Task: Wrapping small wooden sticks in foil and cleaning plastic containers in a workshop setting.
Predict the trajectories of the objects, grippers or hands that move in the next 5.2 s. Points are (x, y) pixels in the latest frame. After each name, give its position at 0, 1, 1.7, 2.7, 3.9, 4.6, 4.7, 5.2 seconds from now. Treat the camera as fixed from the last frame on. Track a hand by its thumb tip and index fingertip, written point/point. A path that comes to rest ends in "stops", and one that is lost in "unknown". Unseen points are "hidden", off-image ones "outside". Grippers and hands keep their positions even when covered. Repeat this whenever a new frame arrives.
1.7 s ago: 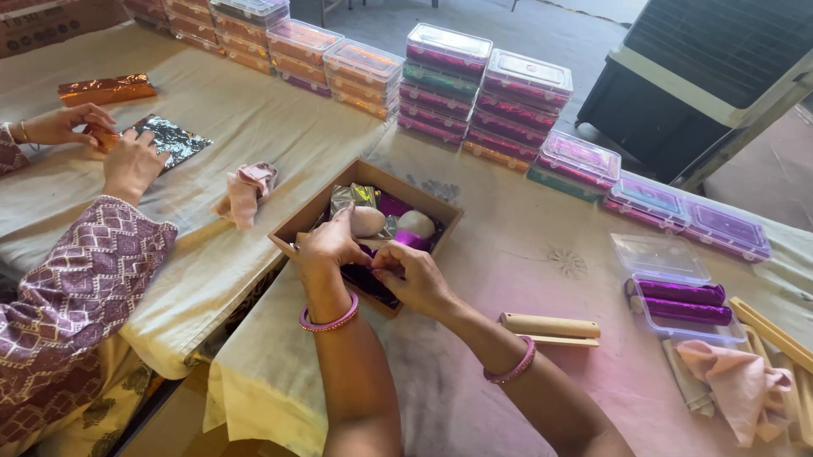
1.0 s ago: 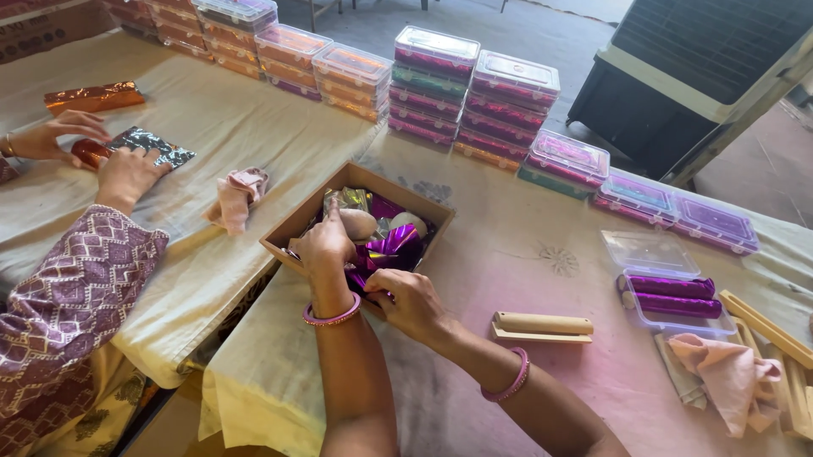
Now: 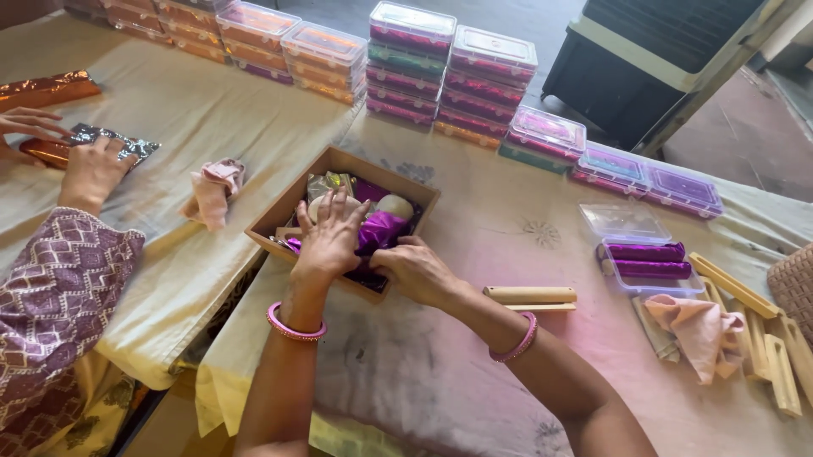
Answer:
purple and silver foil sheet: (372, 244) (405, 292) (530, 336) (551, 288) (512, 255) (549, 300) (547, 298) (539, 310)
slotted wooden stick: (530, 298) (530, 298) (530, 298) hidden (508, 308) (514, 296) (515, 297) (528, 275)
left hand: (362, 261)/(370, 201) (348, 218)/(365, 204) (509, 333)/(496, 301) (518, 264)/(506, 249) (488, 272)/(480, 233) (511, 312)/(505, 281) (506, 311)/(501, 279) (510, 329)/(512, 275)
right hand: (382, 274)/(375, 266) (445, 332)/(434, 321) (572, 383)/(565, 375) (597, 298)/(609, 281) (545, 330)/(544, 309) (556, 323)/(558, 295) (556, 325)/(558, 295) (569, 301)/(575, 276)

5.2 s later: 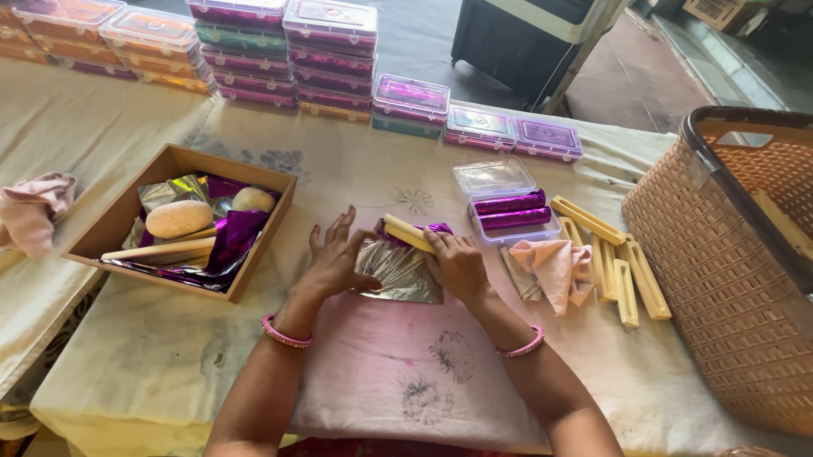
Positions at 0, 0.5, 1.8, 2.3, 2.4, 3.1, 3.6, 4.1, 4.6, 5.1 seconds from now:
purple and silver foil sheet: (404, 267) (399, 254) (380, 249) (397, 248) (393, 250) (379, 251) (374, 241) (384, 236) (395, 234) (388, 231)
slotted wooden stick: (412, 235) (394, 269) (394, 269) (391, 283) (389, 283) (391, 284) (390, 281) (391, 264) (393, 247) (386, 229)
left hand: (378, 290)/(375, 238) (373, 280)/(364, 246) (357, 242)/(369, 215) (386, 242)/(404, 214) (384, 236)/(389, 220) (372, 222)/(372, 216) (379, 239)/(361, 214) (381, 270)/(377, 234) (385, 274)/(373, 235) (417, 318)/(417, 280)
right hand: (427, 252)/(428, 228) (408, 282)/(410, 262) (415, 281)/(411, 255) (415, 288)/(408, 266) (410, 292)/(403, 266) (412, 291)/(404, 265) (408, 292)/(405, 262) (412, 273)/(407, 249) (416, 255)/(420, 240) (396, 237)/(414, 228)

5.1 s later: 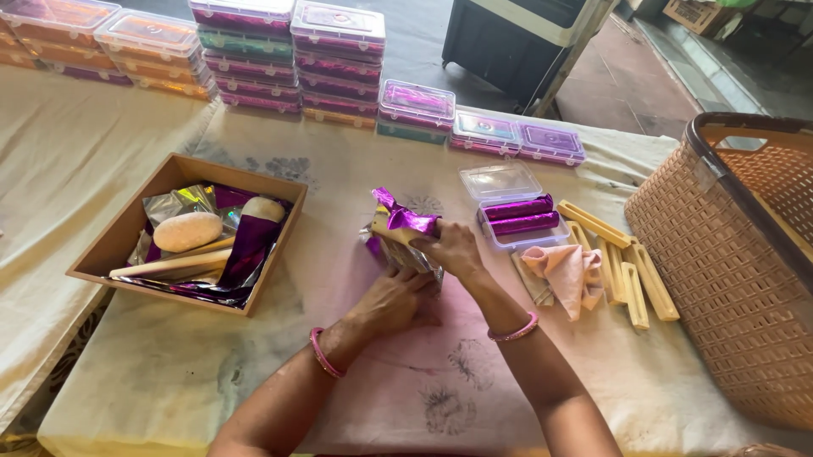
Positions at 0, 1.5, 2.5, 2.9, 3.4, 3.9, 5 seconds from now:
slotted wooden stick: (400, 234) (407, 263) hidden hidden hidden hidden hidden
left hand: (437, 324)/(435, 286) (384, 254)/(387, 243) (389, 251)/(385, 244) (388, 252)/(382, 246) (385, 250)/(382, 246) (388, 260)/(386, 252) (401, 279)/(399, 260)
right hand: (411, 242)/(428, 232) (419, 281)/(422, 254) (424, 251)/(423, 239) (433, 277)/(429, 235) (440, 272)/(432, 245) (413, 278)/(421, 257) (413, 279)/(414, 258)

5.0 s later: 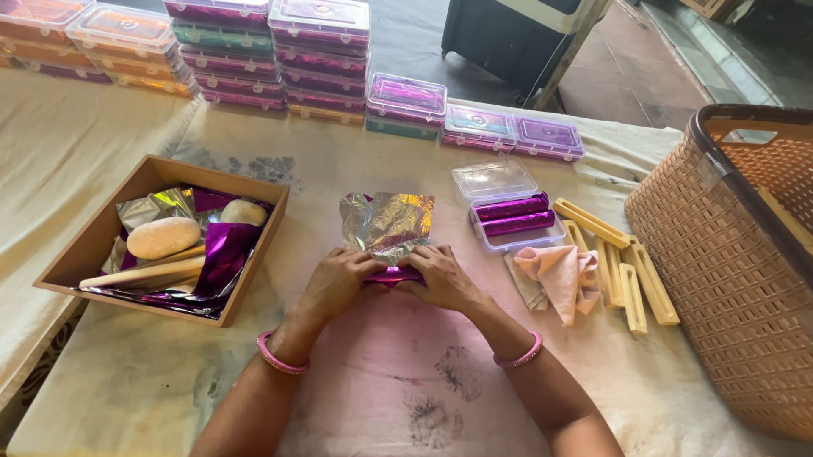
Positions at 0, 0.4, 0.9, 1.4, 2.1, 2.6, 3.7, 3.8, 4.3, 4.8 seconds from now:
purple and silver foil sheet: (387, 237) (386, 241) (384, 246) (385, 243) (392, 250) (395, 256) (393, 260) (394, 259) (391, 257) (397, 252)
left hand: (387, 289)/(384, 268) (382, 276)/(379, 262) (382, 270)/(379, 253) (380, 281)/(376, 262) (378, 265)/(369, 256) (377, 266)/(369, 259) (376, 266)/(364, 250) (376, 264)/(366, 247) (375, 263)/(371, 243) (374, 253)/(377, 240)
right hand: (400, 288)/(400, 265) (399, 281)/(409, 238) (396, 289)/(392, 269) (398, 283)/(392, 256) (403, 281)/(406, 257) (405, 278)/(408, 260) (410, 270)/(411, 250) (411, 268)/(412, 248) (409, 270)/(405, 254) (420, 260)/(410, 240)

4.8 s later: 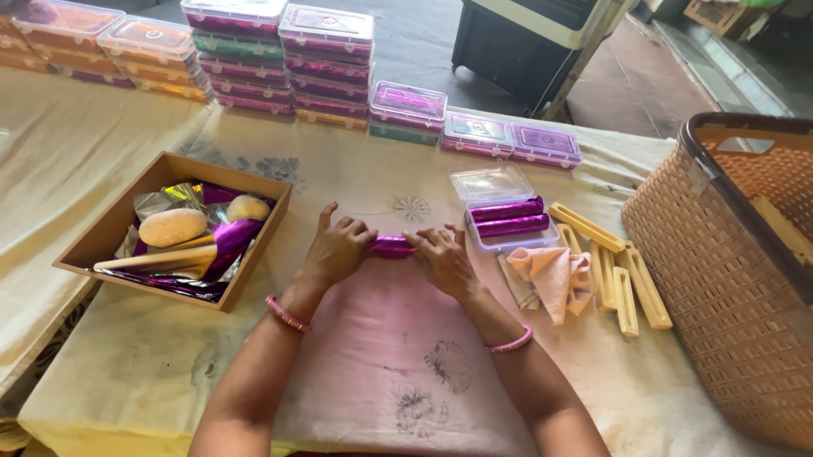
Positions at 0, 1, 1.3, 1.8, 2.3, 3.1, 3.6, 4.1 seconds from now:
purple and silver foil sheet: (393, 246) (403, 237) (399, 241) (398, 241) (399, 241) (399, 237) (414, 229) (417, 232)
left hand: (371, 247)/(374, 235) (386, 244)/(387, 230) (373, 244)/(378, 228) (385, 250)/(383, 214) (383, 244)/(384, 236) (384, 243)/(386, 224) (394, 240)/(393, 221) (401, 240)/(394, 234)

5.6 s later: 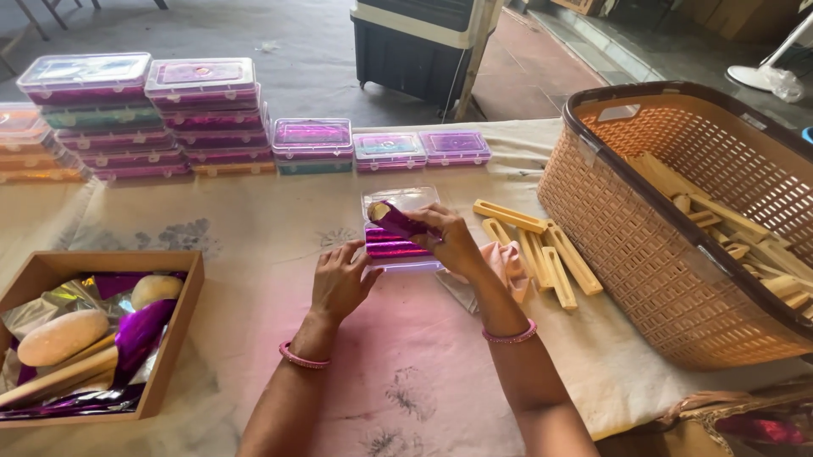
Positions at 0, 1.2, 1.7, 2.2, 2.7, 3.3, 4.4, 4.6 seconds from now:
purple and silver foil sheet: (403, 222) (397, 255) (395, 256) (395, 261) (396, 262) (408, 263) stops
clear hinged plastic container: (403, 232) (401, 232) (402, 230) (401, 231) (401, 231) (394, 236) stops
pale pink cloth: (503, 268) (503, 268) (503, 268) (503, 268) (503, 268) (479, 275) (370, 203) (388, 198)
left hand: (380, 269)/(369, 253) (381, 276)/(372, 264) (382, 275)/(375, 256) (381, 273)/(372, 267) (383, 275)/(372, 264) (390, 280)/(370, 265) stops
right hand: (413, 241)/(402, 212) (419, 260)/(397, 245) (421, 262)/(395, 248) (409, 270)/(403, 257) (408, 261)/(403, 249) (497, 250)/(493, 248) (391, 207)/(390, 203) (397, 198)/(410, 199)

